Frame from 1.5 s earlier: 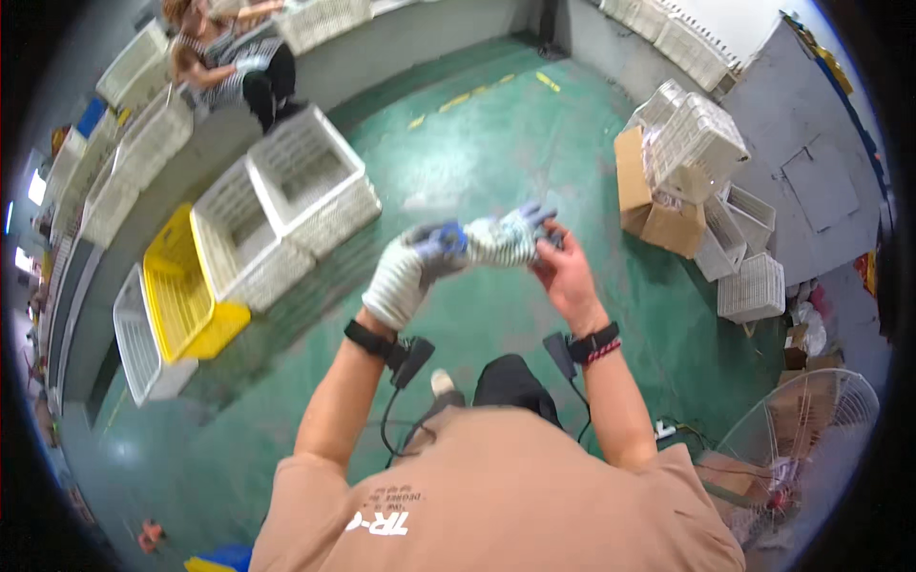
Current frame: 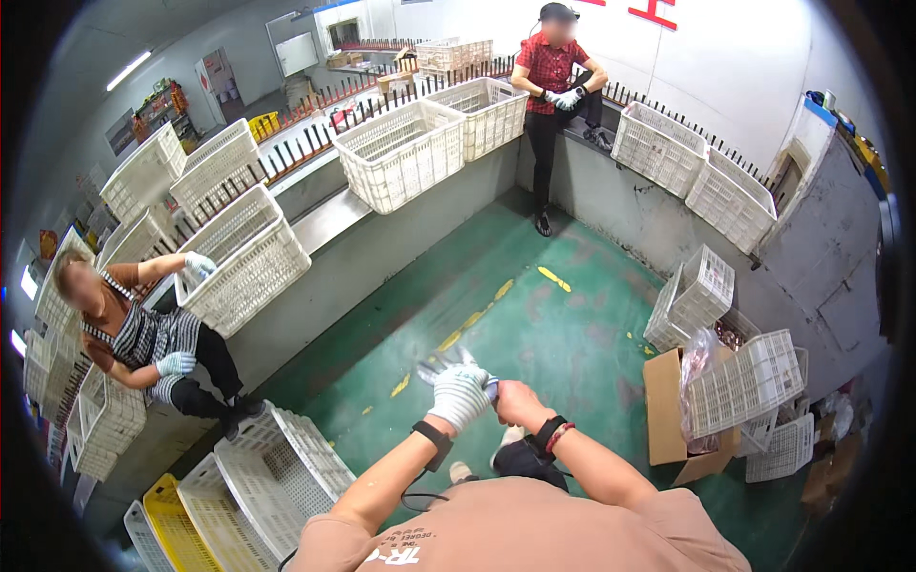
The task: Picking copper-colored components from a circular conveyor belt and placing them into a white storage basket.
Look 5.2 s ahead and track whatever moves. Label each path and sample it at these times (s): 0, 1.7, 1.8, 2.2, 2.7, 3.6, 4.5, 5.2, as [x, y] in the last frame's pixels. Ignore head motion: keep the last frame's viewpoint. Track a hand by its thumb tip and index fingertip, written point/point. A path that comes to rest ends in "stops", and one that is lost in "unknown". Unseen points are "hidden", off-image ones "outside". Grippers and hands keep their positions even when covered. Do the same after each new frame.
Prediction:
left hand: [485, 382]/[475, 367] [437, 118]/[434, 125] [436, 110]/[432, 116] [447, 96]/[441, 101] [480, 94]/[472, 97] [533, 369]/[541, 373] outside unknown
right hand: [496, 397]/[494, 398] [407, 95]/[396, 94] [401, 100]/[395, 93] [417, 87]/[407, 88] [461, 78]/[457, 77] [595, 396]/[600, 408] outside unknown

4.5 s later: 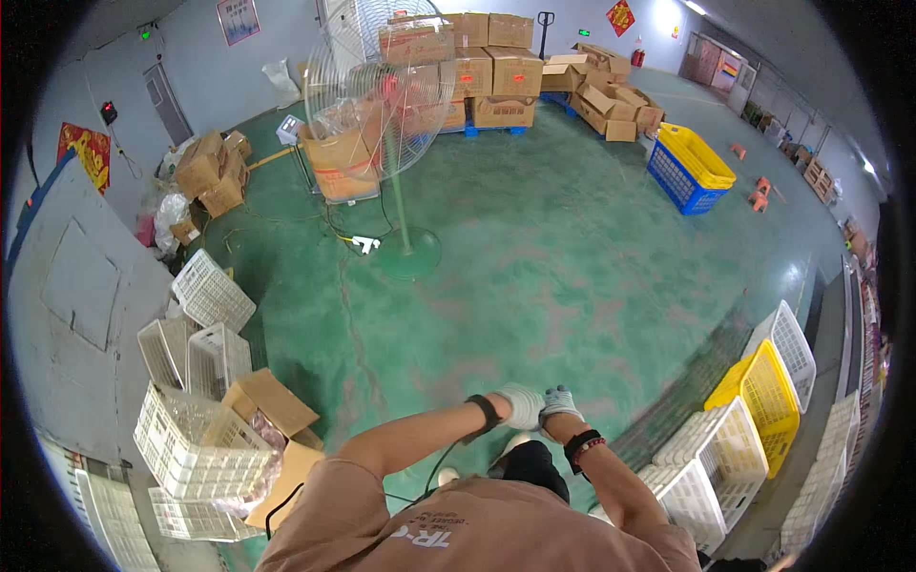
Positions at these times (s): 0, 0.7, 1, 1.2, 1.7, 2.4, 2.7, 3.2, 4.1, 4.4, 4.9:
green pedestal fan: [384, 93] [384, 93] [384, 93] [384, 93] [384, 93] [384, 93] [403, 96] [403, 100] [398, 91] stops
left hand: [537, 419]/[534, 410] [583, 193]/[580, 192] [570, 147]/[569, 147] [541, 140]/[542, 144] [528, 203]/[527, 211] [547, 172]/[543, 174] [536, 150]/[537, 154] [516, 143]/[515, 147] [521, 146]/[518, 149] [527, 153]/[528, 156] [566, 183]/[564, 187]
right hand: [537, 417]/[535, 409] [559, 217]/[555, 212] [562, 177]/[559, 180] [560, 165]/[560, 171] [497, 116]/[495, 119] [391, 124]/[370, 135] [391, 133]/[380, 141] [384, 145]/[381, 147] [388, 144]/[382, 147] [403, 148]/[389, 155] [473, 172]/[469, 176]

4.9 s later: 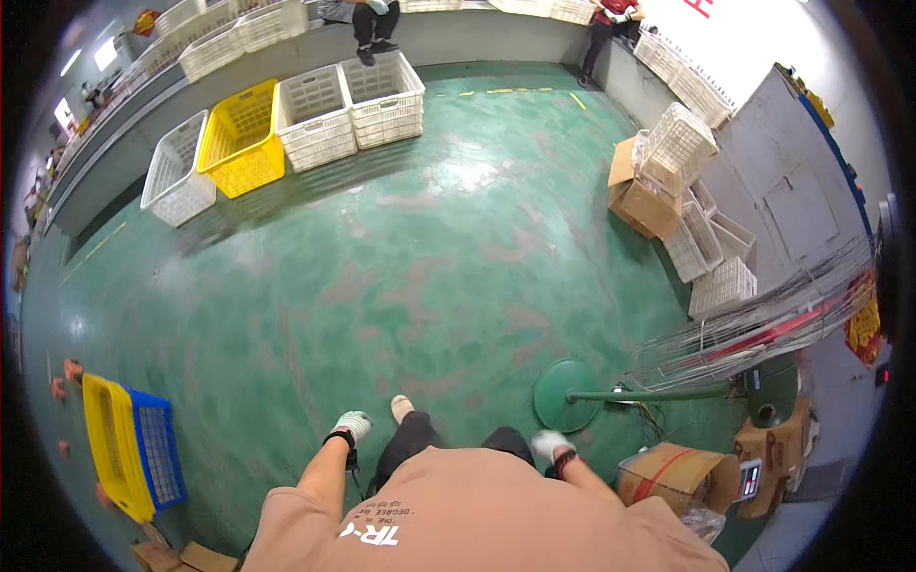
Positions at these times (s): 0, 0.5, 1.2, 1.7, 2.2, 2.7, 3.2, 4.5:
white perforated plastic basket: [521, 6] [521, 6] [521, 6] [521, 6] [521, 6] outside outside outside
left hand: [368, 424]/[370, 425] [347, 343]/[346, 346] [402, 165]/[400, 172] [460, 82]/[457, 86] [480, 49]/[480, 55] outside outside [532, 38]/[528, 43]
right hand: [532, 444]/[533, 444] [504, 336]/[509, 336] [520, 153]/[520, 160] [545, 144]/[564, 151] [556, 85]/[555, 90] [564, 70]/[564, 74] [567, 58]/[568, 62] [552, 0]/[555, 4]

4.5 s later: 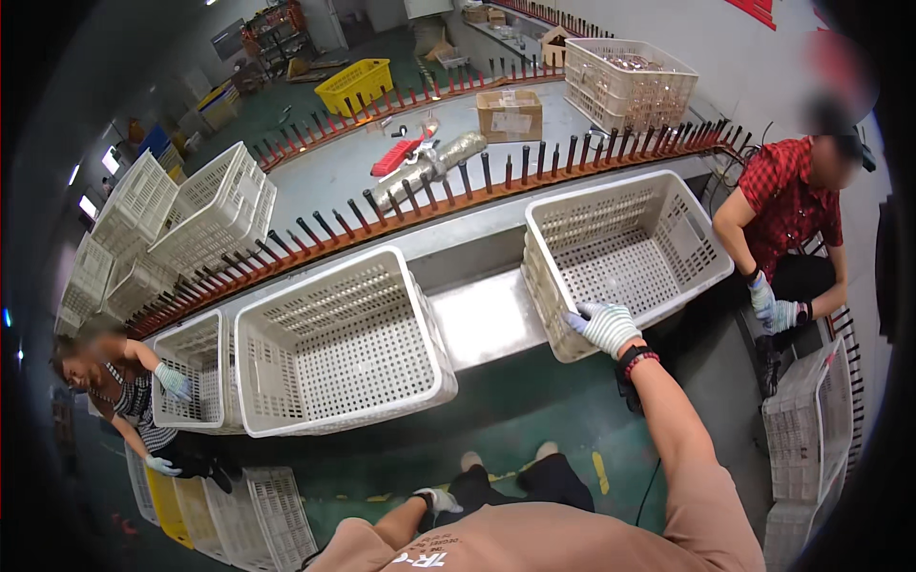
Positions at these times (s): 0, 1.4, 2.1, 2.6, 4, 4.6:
white perforated plastic basket: [624, 260] [632, 245] [603, 251] [574, 244] [605, 234] [600, 240]
left hand: [461, 510]/[457, 506] [467, 329]/[479, 321] [619, 119]/[605, 124] [540, 199]/[531, 191] [587, 161]/[575, 162] [592, 161]/[578, 165]
right hand: [570, 317]/[582, 312] [615, 283]/[614, 284] [698, 312]/[671, 285] [662, 254]/[632, 252] [686, 252]/[661, 251] [685, 267]/[662, 266]

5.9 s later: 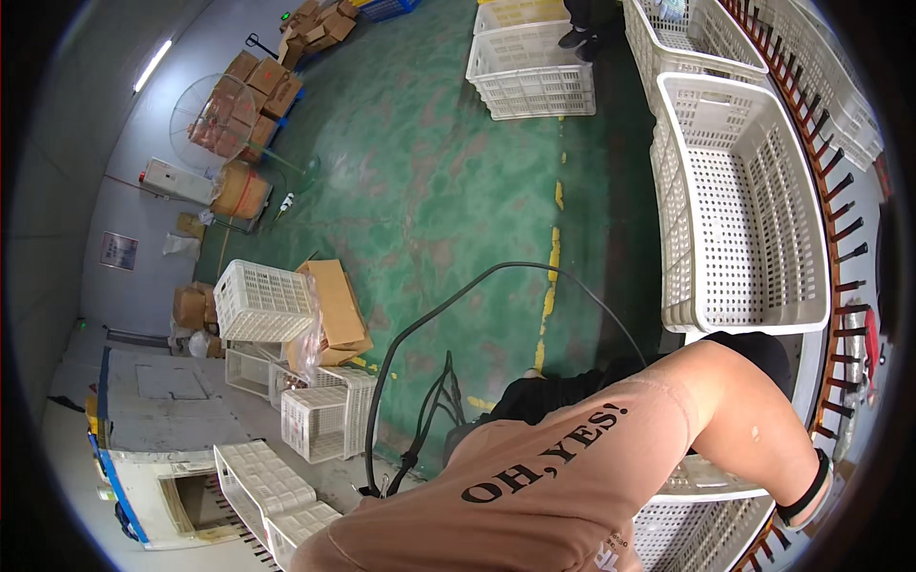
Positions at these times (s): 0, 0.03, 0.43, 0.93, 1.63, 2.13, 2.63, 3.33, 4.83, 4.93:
white perforated plastic basket: [698, 518] [698, 518] [701, 518] [707, 516] [646, 555] outside outside outside [644, 562] [645, 562]
left hand: [784, 536]/[788, 519] [785, 534]/[788, 519] [790, 522]/[793, 513] [793, 520]/[797, 508] [772, 536]/[778, 520] [754, 545]/[761, 530] [751, 547]/[756, 533] [751, 539]/[756, 527] outside outside
right hand: [624, 542]/[637, 530] [624, 541]/[637, 528] [631, 523]/[641, 513] [639, 502]/[647, 493] outside outside outside outside outside outside

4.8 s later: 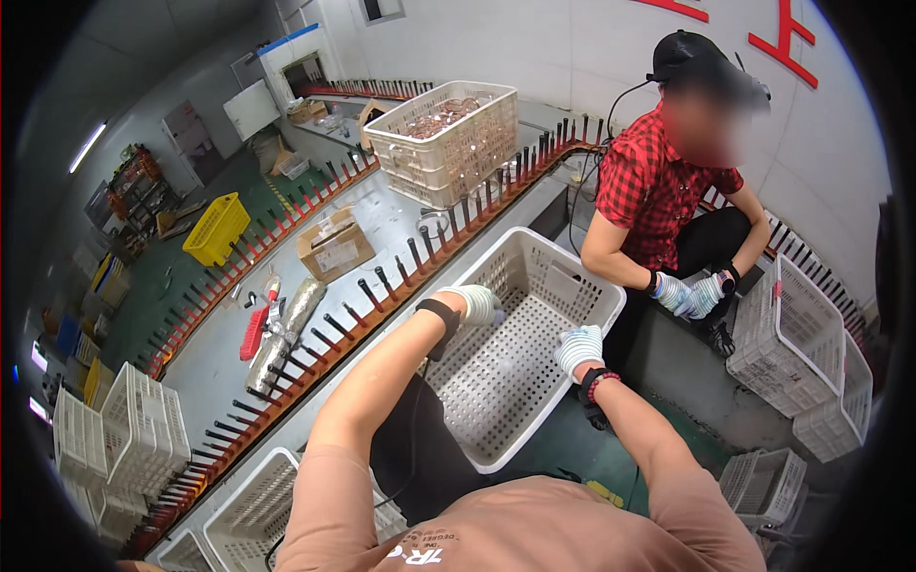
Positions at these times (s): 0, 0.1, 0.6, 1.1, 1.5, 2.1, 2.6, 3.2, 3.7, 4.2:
white perforated plastic basket: [512, 350] [512, 352] [502, 348] [513, 348] [517, 350] [522, 350] [526, 362] [527, 365] [522, 366] [505, 353]
left hand: [498, 318]/[494, 311] [495, 320]/[492, 312] [489, 326]/[484, 320] [464, 340]/[474, 328] [464, 330]/[467, 325] [473, 350]/[472, 350] [479, 367]/[469, 370] [474, 371]/[475, 372] [474, 370]/[480, 369] [488, 358]/[488, 338]
right hand: [560, 347]/[564, 345] [554, 347]/[559, 345] [549, 346]/[552, 346] [539, 340]/[544, 343] [539, 341]/[546, 344] [542, 333]/[549, 336] [540, 334]/[542, 339] [539, 332]/[542, 337] [540, 336]/[540, 339] [550, 346]/[553, 344]

